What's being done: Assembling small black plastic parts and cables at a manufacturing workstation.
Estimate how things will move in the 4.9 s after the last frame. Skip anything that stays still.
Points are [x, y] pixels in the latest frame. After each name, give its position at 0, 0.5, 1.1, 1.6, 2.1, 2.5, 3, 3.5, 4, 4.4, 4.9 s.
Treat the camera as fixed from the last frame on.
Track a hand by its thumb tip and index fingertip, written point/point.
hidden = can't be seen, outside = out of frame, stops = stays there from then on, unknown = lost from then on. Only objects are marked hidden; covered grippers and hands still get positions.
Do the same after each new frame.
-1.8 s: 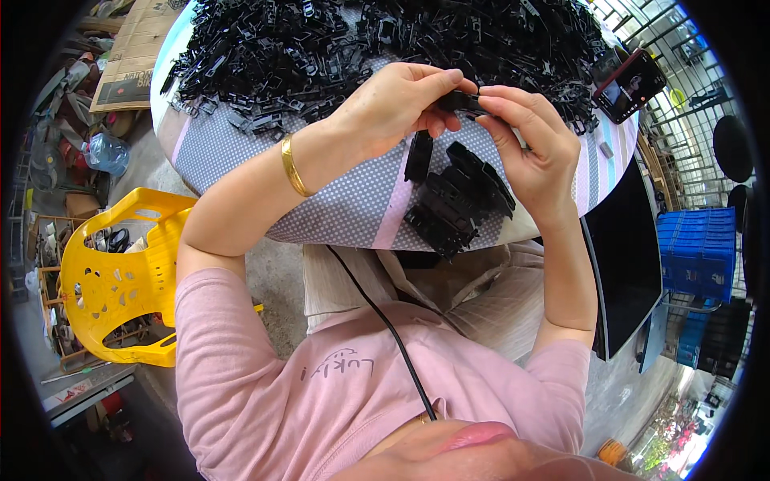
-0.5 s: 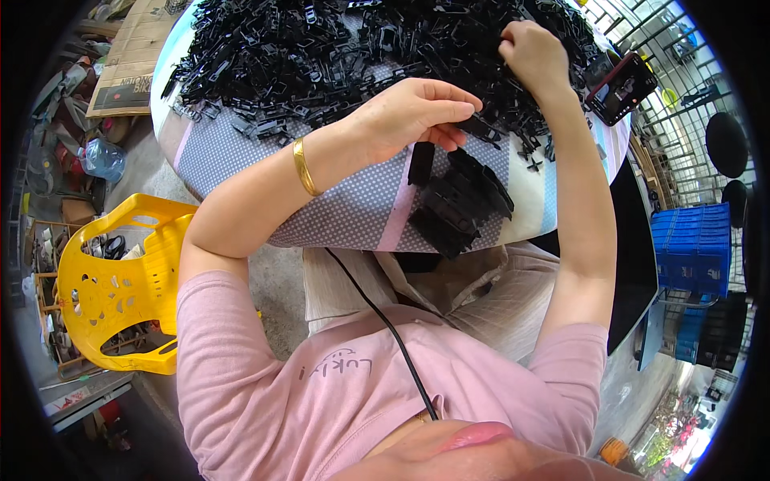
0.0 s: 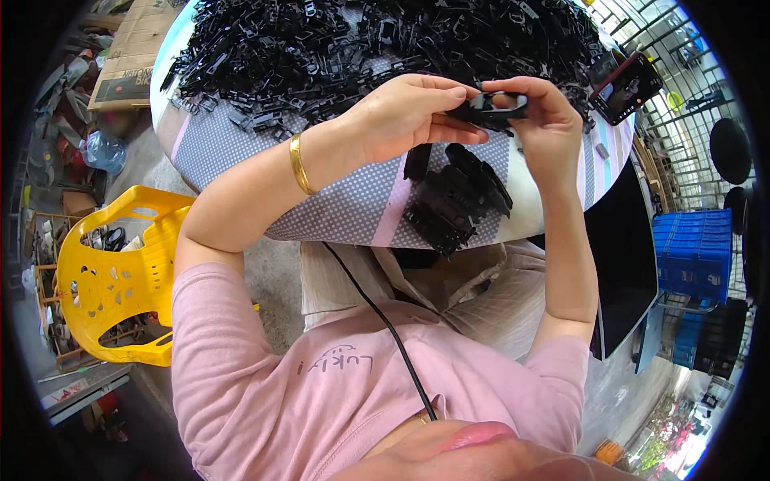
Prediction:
black plastic housing: [467, 113] [482, 102] [452, 130] hidden hidden hidden hidden hidden hidden hidden hidden
bunch of assembled black plastic parts: [454, 198] [454, 198] [454, 198] [470, 237] hidden hidden hidden hidden hidden hidden hidden
black plastic housing: hidden hidden hidden hidden hidden hidden hidden [413, 11] [478, 121] [481, 130] [491, 150]
small black clip: hidden hidden hidden hidden hidden hidden [461, 164] [473, 161] [498, 128] hidden hidden
left hand: [459, 87]/[478, 101] [468, 87]/[474, 79] [453, 137]/[480, 111] [438, 236]/[493, 193] [455, 301]/[496, 293] [379, 33]/[379, 3] [355, 37]/[362, 8] [412, 26]/outside [479, 143]/[488, 116] [486, 126]/[498, 114] [482, 128]/[492, 131]
right hand: [502, 111]/[498, 82] [505, 105]/[494, 79] [468, 182]/[473, 120] [460, 271]/[478, 210] [515, 269]/[522, 256] [521, 137]/[528, 133] [463, 180]/[448, 143] [486, 173]/[481, 153] [500, 146]/[507, 131] [496, 156]/[497, 142] [557, 66]/[560, 61]

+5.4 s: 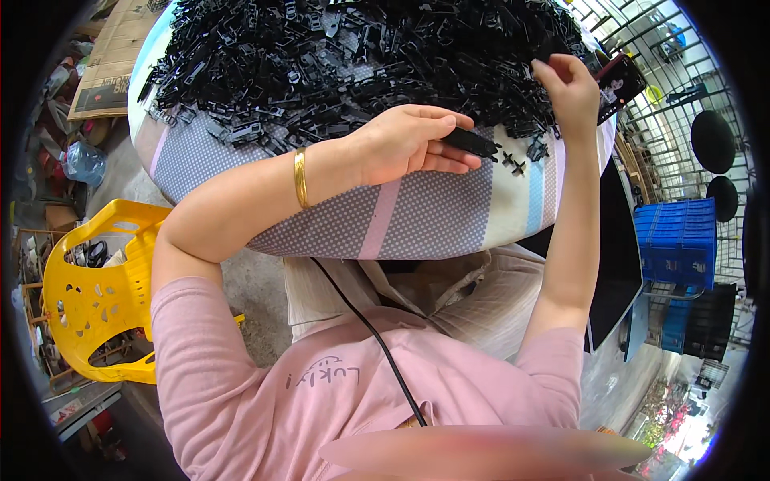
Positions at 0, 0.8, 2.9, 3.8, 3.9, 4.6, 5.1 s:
black plastic housing: [469, 142] [471, 131] [455, 217] stops
black plastic housing: hidden hidden hidden [456, 109] [464, 119] [464, 128] [470, 120]
small black clip: hidden hidden hidden [490, 146] [480, 150] [475, 143] [473, 149]
left hand: [451, 117]/[468, 130] [451, 117]/[459, 110] [430, 158]/[465, 131] [459, 135]/[461, 96] [465, 141]/[469, 101] [445, 142]/[477, 107] [460, 125]/[461, 107]
right hand: [539, 65]/[545, 57] [483, 145]/[479, 120] [533, 149]/[540, 143] [494, 133]/[491, 109] [484, 134]/[481, 111] [471, 146]/[480, 131] [477, 140]/[483, 103]

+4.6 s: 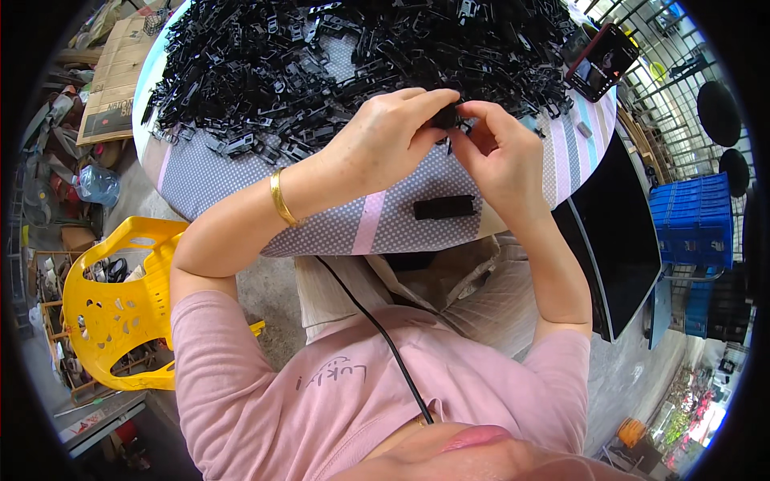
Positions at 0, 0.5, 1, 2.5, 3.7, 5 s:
black plastic housing: [445, 117] [451, 107] [443, 109] [444, 109] [387, 50] [441, 110]
left hand: [428, 133]/[454, 94] [440, 113]/[441, 95] [438, 139]/[456, 86] [423, 77]/[447, 109] [371, 31]/[390, 35] [434, 103]/[440, 85]
right hand: [456, 134]/[463, 118] [460, 127]/[462, 89] [462, 126]/[459, 90] [464, 124]/[465, 104] [417, 124]/[418, 90] [446, 132]/[455, 98]

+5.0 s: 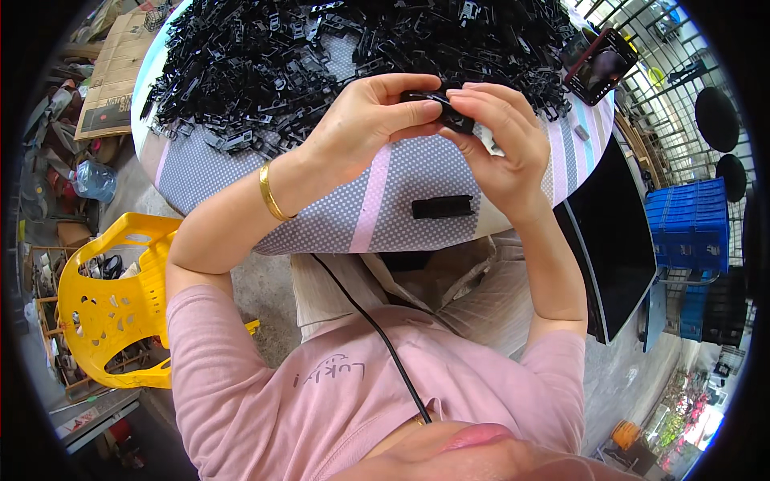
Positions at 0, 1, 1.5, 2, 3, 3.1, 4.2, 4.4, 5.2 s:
black plastic housing: [440, 111] [443, 102] [451, 150] [426, 183] stops
black plastic housing: hidden hidden hidden hidden [378, 68] [377, 64] [402, 44] [382, 31] [424, 105]
small black clip: hidden hidden hidden hidden [496, 112] [504, 107] [470, 151] [473, 153] hidden
left hand: [435, 104]/[441, 86] [438, 105]/[441, 74] [445, 150]/[453, 123] [433, 128]/[433, 118] [379, 75]/[384, 62] [378, 73]/[383, 60] [390, 54]/[396, 37] [384, 41]/[386, 3] [418, 97]/[431, 89]
right hand: [446, 132]/[456, 99] [458, 128]/[467, 74] [477, 110]/[470, 89] [470, 124]/[473, 106] [496, 118]/[494, 101] [504, 113]/[503, 96] [467, 159]/[479, 130] [470, 167]/[469, 139] [502, 108]/[509, 106]

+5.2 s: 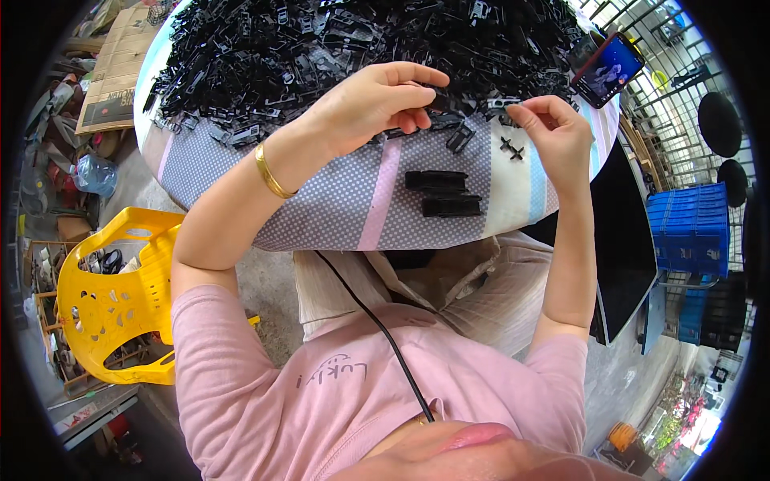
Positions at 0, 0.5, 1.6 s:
black plastic housing: [436, 103] [458, 104] [463, 123]
flat slotted metal clip: [502, 103] [479, 104] hidden
left hand: [430, 95]/[442, 88] [436, 96]/[449, 83] [441, 111]/[457, 106]
right hand: [512, 109]/[518, 106] [482, 110]/[486, 110] [495, 55]/[493, 24]

